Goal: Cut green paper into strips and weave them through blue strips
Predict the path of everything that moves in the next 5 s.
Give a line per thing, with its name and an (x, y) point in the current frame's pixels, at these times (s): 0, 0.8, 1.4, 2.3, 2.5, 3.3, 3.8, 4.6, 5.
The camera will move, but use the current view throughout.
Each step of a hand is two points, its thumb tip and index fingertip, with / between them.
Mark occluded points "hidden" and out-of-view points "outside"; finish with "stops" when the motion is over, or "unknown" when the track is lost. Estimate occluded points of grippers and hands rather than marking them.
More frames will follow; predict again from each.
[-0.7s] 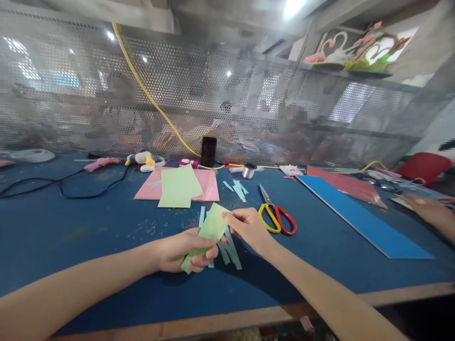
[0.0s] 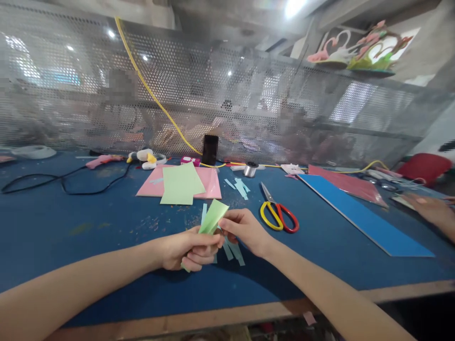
folded green paper strip: (210, 224) (217, 216) (215, 224) (210, 236) (213, 231) (216, 219) (207, 237) (223, 214) (213, 227)
left hand: (221, 235)/(218, 246) (220, 221)/(220, 232) (222, 226)/(218, 244) (224, 228)/(227, 245) (224, 232)/(226, 239) (219, 221)/(219, 238) (224, 224)/(223, 238) (217, 225)/(215, 241) (226, 227)/(224, 235)
right hand: (216, 220)/(214, 230) (217, 219)/(221, 227) (221, 211)/(228, 227) (222, 210)/(234, 230) (222, 209)/(234, 230) (221, 211)/(235, 231) (216, 216)/(230, 235) (231, 198)/(246, 216) (222, 208)/(233, 226)

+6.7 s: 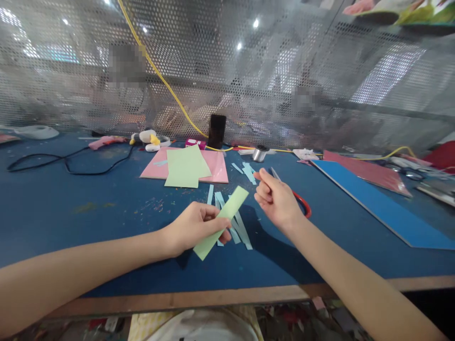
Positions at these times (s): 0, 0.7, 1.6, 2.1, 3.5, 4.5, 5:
folded green paper strip: (222, 222) (214, 200) (181, 162) (213, 189) (184, 180) (186, 179) (183, 172)
scissors with red and yellow handles: (289, 194) hidden hidden hidden hidden (256, 216) (256, 212)
left hand: (234, 220)/(229, 234) (223, 194)/(219, 198) (192, 161)/(183, 164) (214, 190)/(209, 192) (183, 169)/(186, 173) (185, 169)/(188, 173) (193, 168)/(186, 175)
right hand: (258, 170)/(253, 178) (219, 207)/(229, 219) (221, 211)/(234, 220) (224, 202)/(227, 215) unknown

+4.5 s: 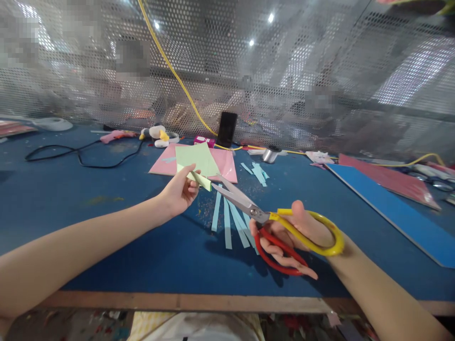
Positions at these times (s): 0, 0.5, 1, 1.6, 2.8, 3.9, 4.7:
folded green paper strip: (196, 177) (194, 170) (196, 172) (197, 173) (204, 183) (197, 170) (205, 177)
scissors with red and yellow handles: (274, 223) (275, 219) (277, 218) (281, 216) (278, 222) (292, 213) (287, 221)
left hand: (195, 167)/(199, 171) (206, 166)/(197, 173) (213, 173)/(205, 189) (218, 175)/(208, 186) (226, 189)/(217, 197) (202, 168)/(201, 179) (217, 175)/(218, 187)
right hand: (291, 202)/(260, 240) (298, 198)/(260, 233) (303, 194)/(265, 230) (309, 188)/(268, 228) (315, 194)/(268, 237) (356, 189)/(267, 211) (349, 197)/(260, 214)

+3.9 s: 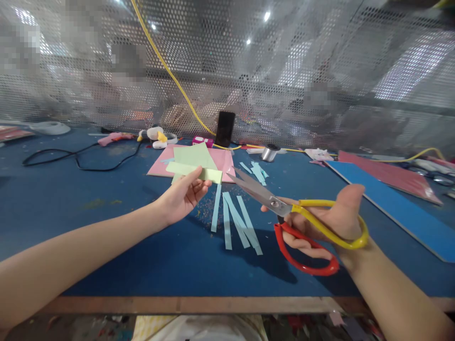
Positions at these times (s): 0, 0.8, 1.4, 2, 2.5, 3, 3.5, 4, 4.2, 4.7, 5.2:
folded green paper strip: (194, 171) (202, 179) (206, 187) (209, 190) (214, 193) (221, 190) (232, 205) (231, 206) (231, 205) (235, 215) (234, 212)
scissors with red and yellow handles: (291, 213) (287, 221) (286, 222) (285, 223) (283, 224) (286, 223) (285, 227) (285, 227) (285, 228) (281, 233) (279, 231)
left hand: (199, 169)/(198, 181) (215, 176)/(216, 187) (225, 189)/(224, 194) (230, 197)/(225, 200) (234, 201)/(232, 205) (217, 185)/(217, 212) (228, 202)/(225, 225) (225, 203)/(223, 229) (224, 204)/(221, 229) (230, 210)/(224, 232) (230, 208)/(223, 231)
right hand: (357, 187)/(266, 211) (350, 195)/(260, 215) (358, 201)/(259, 212) unknown

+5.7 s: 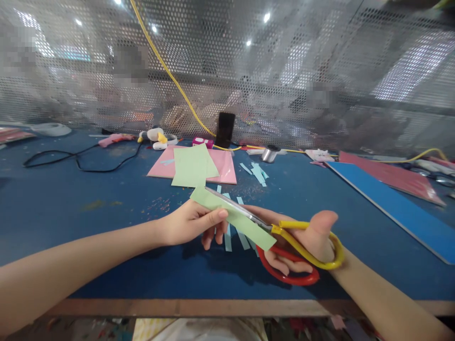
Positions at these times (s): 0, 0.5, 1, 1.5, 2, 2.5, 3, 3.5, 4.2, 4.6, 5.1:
folded green paper strip: (232, 216) (235, 224) (238, 237) (214, 216) (210, 235) (215, 211) (221, 208) (185, 179) (205, 221) (213, 233) (221, 222)
scissors with red and yellow handles: (274, 235) (272, 236) (279, 224) (303, 199) (316, 209) stops
left hand: (230, 212)/(221, 236) (233, 219)/(222, 246) (237, 227)/(225, 253) (211, 202)/(198, 215) (223, 225)/(198, 238) (233, 198)/(232, 215) (229, 193)/(229, 218) (206, 172)/(193, 184) (236, 211)/(209, 220) (239, 206)/(234, 227) (239, 212)/(235, 225)
right hand: (328, 207)/(238, 210) (320, 206)/(234, 211) (324, 196)/(245, 197) (294, 196)/(309, 180) (251, 194)/(245, 203) (234, 191)/(231, 195) (226, 219)/(230, 171) (239, 207)/(230, 188) (234, 206)/(228, 194) (239, 198)/(232, 207) (244, 193)/(242, 202)

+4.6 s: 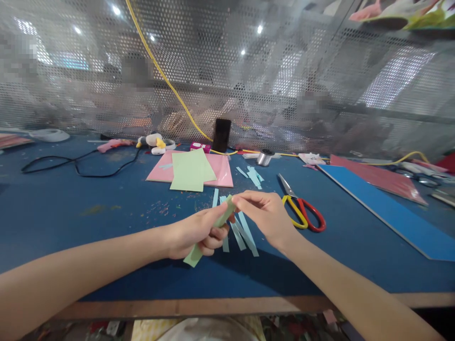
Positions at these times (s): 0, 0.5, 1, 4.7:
folded green paper strip: (212, 230) (219, 221) (221, 217) (222, 214)
left hand: (235, 205)/(230, 225) (235, 211)/(232, 223) (233, 214)/(232, 226) unknown
right hand: (235, 198)/(229, 206) (240, 194)/(238, 202) (241, 193)/(241, 202) (239, 190)/(244, 204)

